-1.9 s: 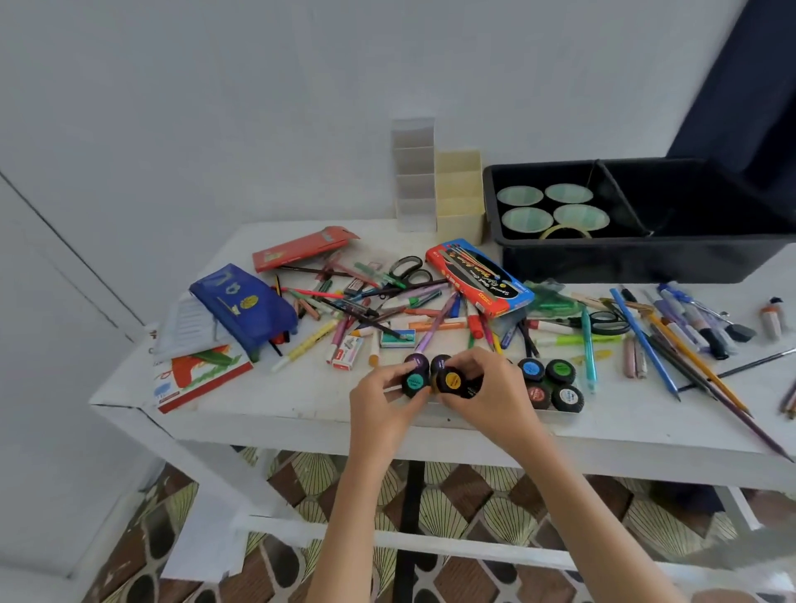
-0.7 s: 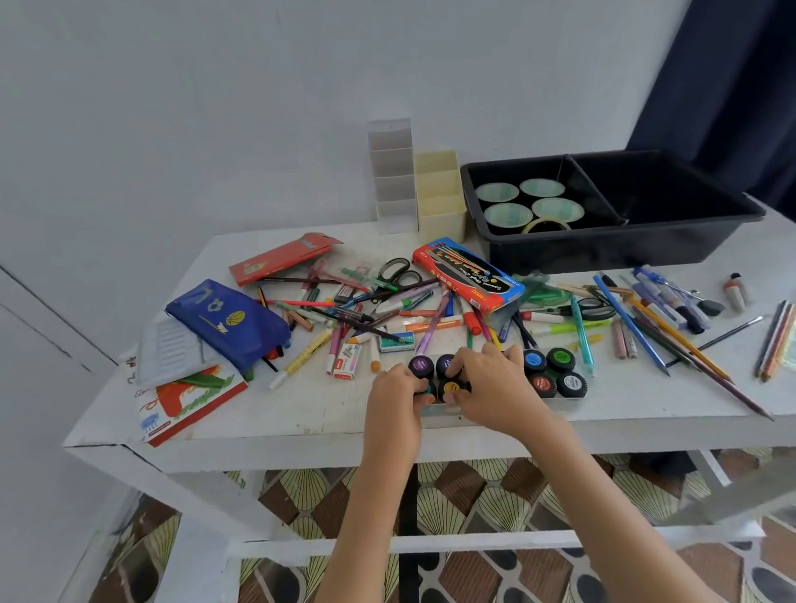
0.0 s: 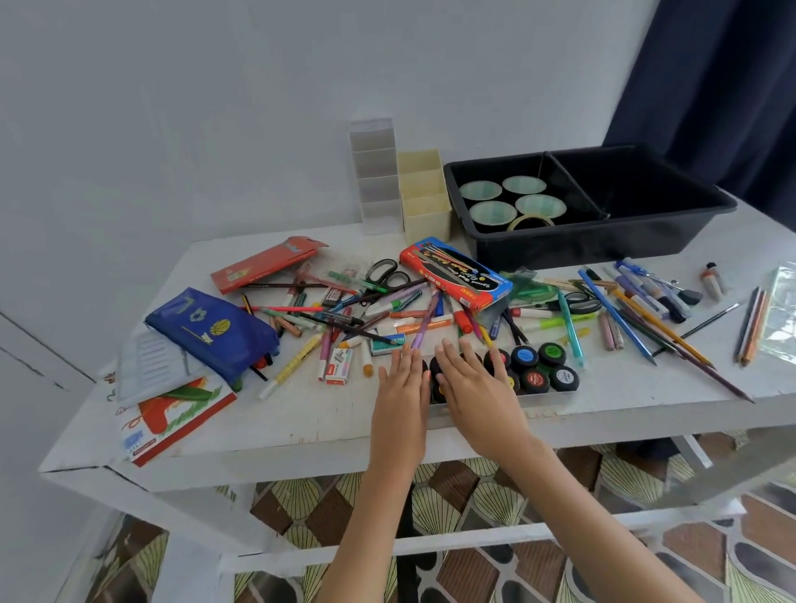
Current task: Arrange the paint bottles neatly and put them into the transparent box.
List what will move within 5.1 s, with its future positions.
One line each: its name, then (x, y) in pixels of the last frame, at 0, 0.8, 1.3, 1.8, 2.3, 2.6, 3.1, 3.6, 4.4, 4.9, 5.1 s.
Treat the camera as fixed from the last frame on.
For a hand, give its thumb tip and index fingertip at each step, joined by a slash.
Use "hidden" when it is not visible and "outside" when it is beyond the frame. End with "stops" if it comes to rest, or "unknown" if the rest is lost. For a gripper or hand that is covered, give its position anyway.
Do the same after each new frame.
transparent box lid: (779, 316) (779, 316) (779, 316) (779, 316) outside outside (712, 228) (555, 259) (484, 349) (486, 368) (485, 369)
left hand: (431, 378)/(417, 341) (458, 369)/(449, 328) (473, 334)/(466, 309) (719, 305)/(720, 292) (774, 325)/(760, 313) outside (655, 258)/(687, 279) (513, 286)/(525, 291) (444, 368)/(401, 338) (435, 371)/(400, 349) (432, 373)/(399, 353)
right hand: (445, 378)/(448, 371) (491, 363)/(497, 320) (502, 346)/(497, 315) (735, 335)/(730, 308) outside outside (708, 287)/(730, 259) (646, 246)/(628, 236) (567, 334)/(558, 330) (568, 354)/(577, 346) (566, 359)/(577, 352)

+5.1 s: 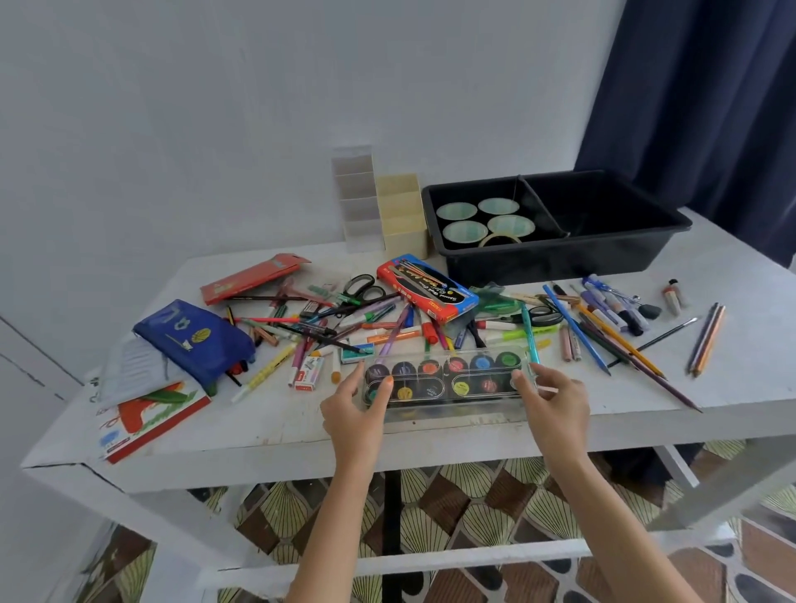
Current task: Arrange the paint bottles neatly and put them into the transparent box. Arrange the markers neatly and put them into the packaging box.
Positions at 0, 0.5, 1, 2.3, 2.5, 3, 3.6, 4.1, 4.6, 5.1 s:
paint bottle with teal label: (372, 395) (372, 395) (372, 396) (567, 295) (674, 270) outside (786, 254) outside hidden hidden
paint bottle with ochre label: (404, 393) (404, 393) (404, 394) (594, 310) (698, 287) outside outside outside hidden hidden
transparent box of paint bottles: (445, 394) (445, 394) (444, 392) (619, 346) (714, 337) outside outside (794, 300) stops
transparent box lid: (445, 377) (446, 379) (445, 378) (634, 332) (731, 325) outside outside outside stops
left hand: (390, 378)/(363, 360) (386, 381)/(355, 367) (381, 386)/(359, 376) (595, 333)/(543, 277) (686, 306)/(637, 278) outside outside/(786, 293) outside (578, 308)/(593, 296) (397, 353)/(410, 341)
right hand: (517, 366)/(532, 361) (515, 367)/(544, 357) (521, 377)/(530, 366) (695, 400)/(726, 353) (773, 385)/outside outside outside outside (612, 310)/(601, 306) (445, 351)/(431, 347)

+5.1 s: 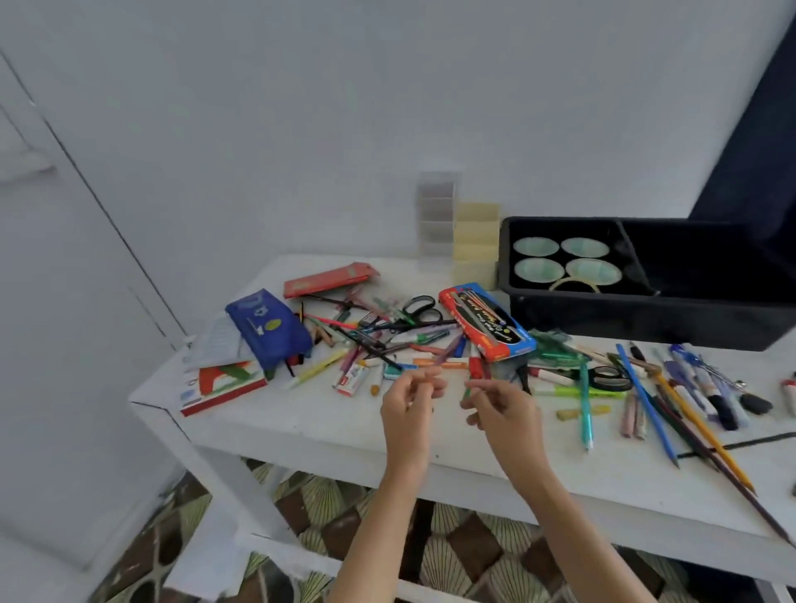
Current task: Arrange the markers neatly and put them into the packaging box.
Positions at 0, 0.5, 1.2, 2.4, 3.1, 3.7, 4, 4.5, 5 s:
clear plastic packaging tray: (383, 296) (383, 296) (380, 287) (415, 356) (464, 430) (483, 438) (488, 441) (480, 440) (469, 438)
white marker with red cap: (550, 377) (550, 377) (550, 377) (550, 377) (550, 377) (550, 377) (541, 373) (540, 383) (523, 395)
left hand: (428, 382)/(443, 374) (366, 331)/(373, 320) (393, 305)/(389, 291) (367, 347)/(366, 336) (410, 398)/(408, 390) (443, 385)/(440, 376) (475, 408)/(474, 399) (462, 408)/(464, 400) (451, 406)/(452, 403)
right hand: (478, 391)/(465, 384) (421, 338)/(412, 332) (404, 287)/(401, 280) (489, 356)/(495, 352) (533, 436)/(541, 415) (563, 388)/(562, 379) (548, 362)/(545, 359) (543, 374)/(541, 368) (512, 387)/(514, 383)

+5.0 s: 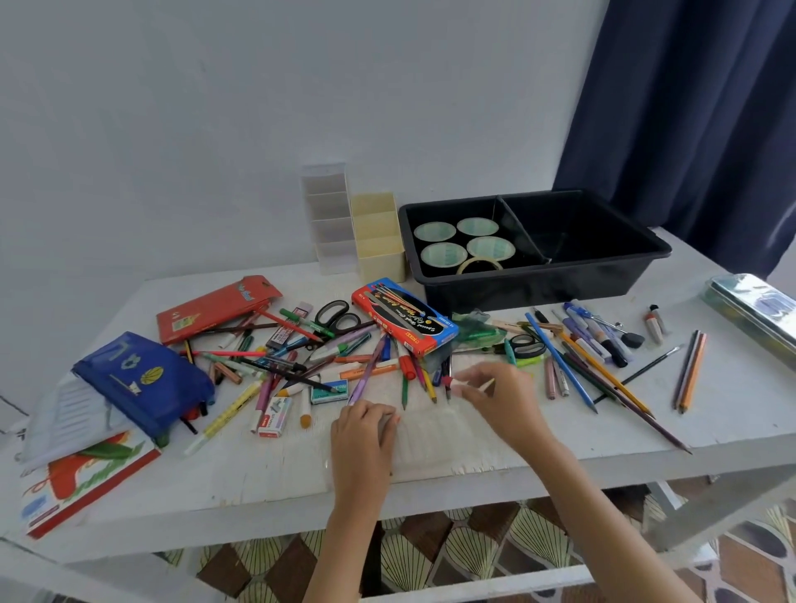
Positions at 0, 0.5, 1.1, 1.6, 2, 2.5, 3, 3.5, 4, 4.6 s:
clear plastic packaging tray: (420, 443) (414, 446) (415, 447) (417, 446) (380, 449) stops
white marker with red cap: (463, 384) (467, 430) (462, 429) stops
white marker with brown cap: hidden hidden hidden hidden hidden (605, 337) (596, 350) (643, 362) (724, 347) (728, 337)
left hand: (396, 415)/(396, 411) (396, 415)/(396, 412) (397, 415)/(396, 411) (395, 410)/(397, 403) (495, 372)/(496, 362) (559, 353)/(560, 346) (565, 357)/(567, 352) (591, 359)/(592, 353) (676, 335)/(678, 331) (667, 330)/(669, 325)
right hand: (453, 380)/(453, 375) (469, 447)/(464, 429) (459, 438)/(455, 423) (458, 418)/(456, 415) (551, 390)/(542, 382) (609, 352)/(599, 357) (591, 354)/(593, 350) (642, 353)/(645, 346) (732, 345)/(732, 340) (738, 338)/(736, 330)

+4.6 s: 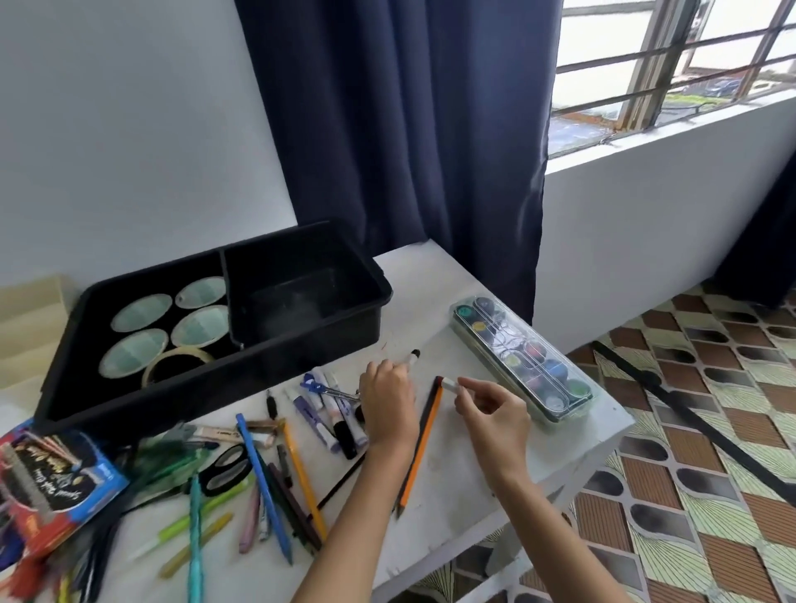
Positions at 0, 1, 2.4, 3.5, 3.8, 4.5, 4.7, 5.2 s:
white marker with brown cap: (454, 387) (180, 560) outside outside stops
white marker with black cap: (409, 362) (93, 591) outside outside stops
white marker with orange cap: (387, 386) (387, 386) (387, 386) (387, 386) (387, 386) (389, 380) (387, 384) (371, 390)
left hand: (407, 385)/(408, 379) outside/(78, 581) outside outside/(132, 575) (227, 494)/(244, 467) (319, 407)/(316, 396) (317, 395)/(308, 381) (301, 394)/(302, 382)
right hand: (459, 388)/(459, 377) (176, 570)/(180, 543) outside outside/(151, 593) (313, 475)/(302, 457) (387, 384)/(393, 379) (389, 390)/(390, 376) (372, 391)/(370, 379)

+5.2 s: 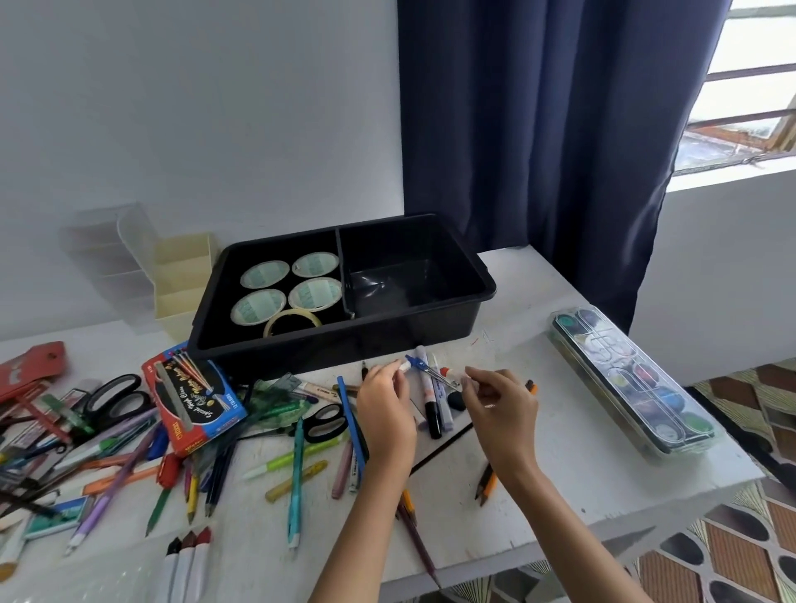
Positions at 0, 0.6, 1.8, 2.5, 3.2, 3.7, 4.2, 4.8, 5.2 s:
white marker with orange cap: (465, 379) (345, 436) (148, 588) (141, 583) stops
white marker with blue cap: (399, 370) (295, 424) (92, 594) (93, 597) (140, 574) (141, 565) (143, 572) (144, 581) (145, 586)
left hand: (398, 369)/(399, 359) (281, 427)/(276, 408) outside/(53, 579) outside/(60, 590) outside/(137, 588) outside/(138, 564) (98, 600)/(137, 547) outside outside
right hand: (466, 380)/(465, 368) (355, 440)/(356, 420) outside outside outside/(148, 594) outside/(151, 578) (162, 585)/(184, 543) (29, 565)/(32, 549) outside/(24, 524)

